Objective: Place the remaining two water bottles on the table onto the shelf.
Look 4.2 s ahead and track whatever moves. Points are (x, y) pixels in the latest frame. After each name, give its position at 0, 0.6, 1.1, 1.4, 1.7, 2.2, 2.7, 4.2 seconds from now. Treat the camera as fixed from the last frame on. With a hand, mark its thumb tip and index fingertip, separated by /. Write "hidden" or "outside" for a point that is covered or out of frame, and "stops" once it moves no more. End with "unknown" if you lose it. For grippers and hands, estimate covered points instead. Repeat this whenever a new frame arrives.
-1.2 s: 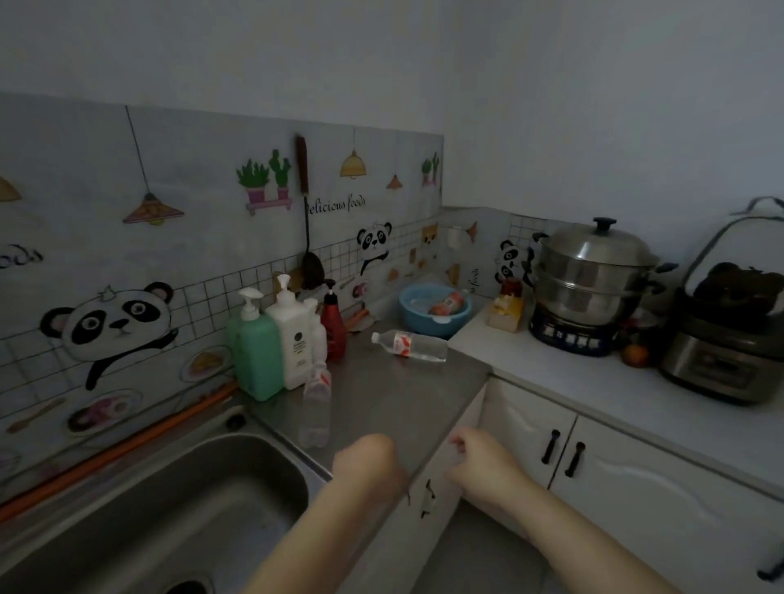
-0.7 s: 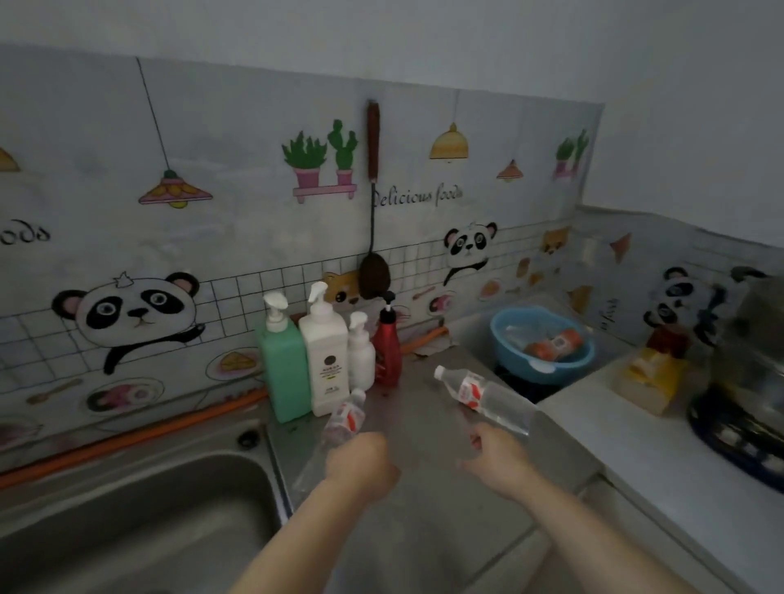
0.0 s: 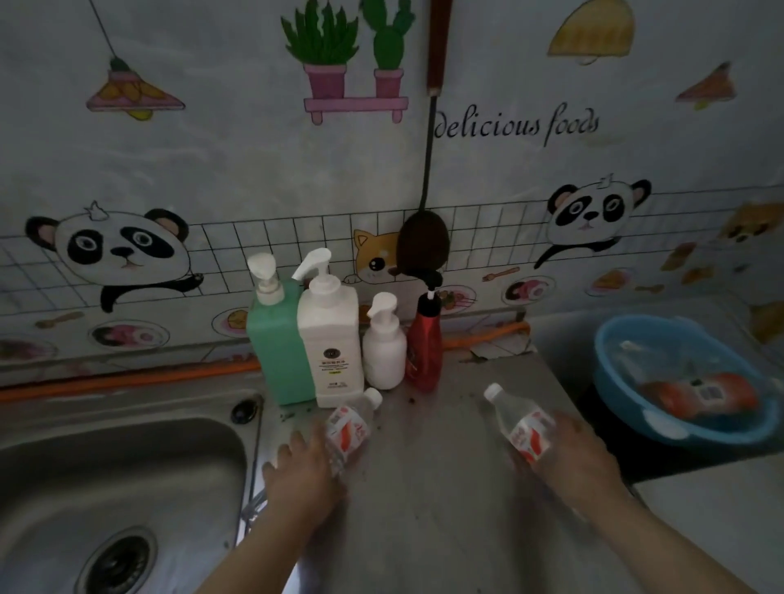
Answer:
clear water bottle with red and white label: (318, 456) (340, 458) (363, 426) (182, 419) outside hidden hidden hidden
clear water bottle with red and white label: (546, 449) (537, 452) (479, 419) (315, 406) outside hidden hidden outside
left hand: (346, 474)/(314, 413) (362, 461)/(340, 413) (386, 441)/(353, 391) (222, 429)/(141, 382) outside unknown
right hand: (513, 448)/(540, 431) (511, 461)/(541, 425) (449, 432)/(482, 399) (270, 431)/(306, 370) outside unknown

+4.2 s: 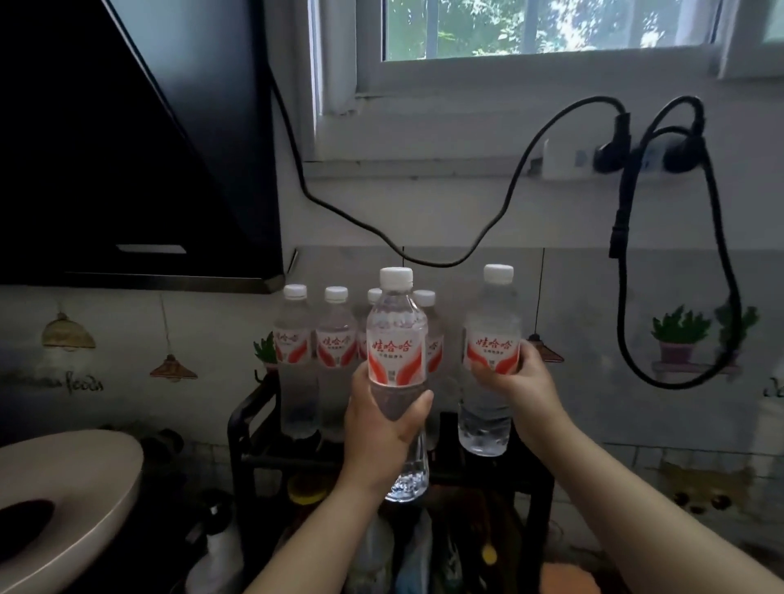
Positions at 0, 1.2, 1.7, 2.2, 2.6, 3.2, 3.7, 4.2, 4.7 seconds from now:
clear water bottle with red and white label: (398, 386) (416, 376) (414, 379) (427, 378) (463, 371) (495, 383) (500, 383) stops
clear water bottle with red and white label: (491, 361) (465, 372) stops
left hand: (429, 396)/(390, 357) (444, 389)/(410, 348) (441, 392)/(409, 352) (453, 392)/(422, 351) (498, 387)/(452, 344) (508, 410)/(462, 360) (502, 424)/(475, 384) (503, 422)/(474, 387) (493, 425)/(469, 388)
right hand: (467, 367)/(489, 340) (445, 384)/(455, 355) (446, 384)/(459, 360) (447, 401)/(455, 371) (467, 332)/(479, 320) (478, 372)/(499, 332) (484, 370)/(508, 336) (484, 388)/(507, 353) (487, 393)/(516, 350)

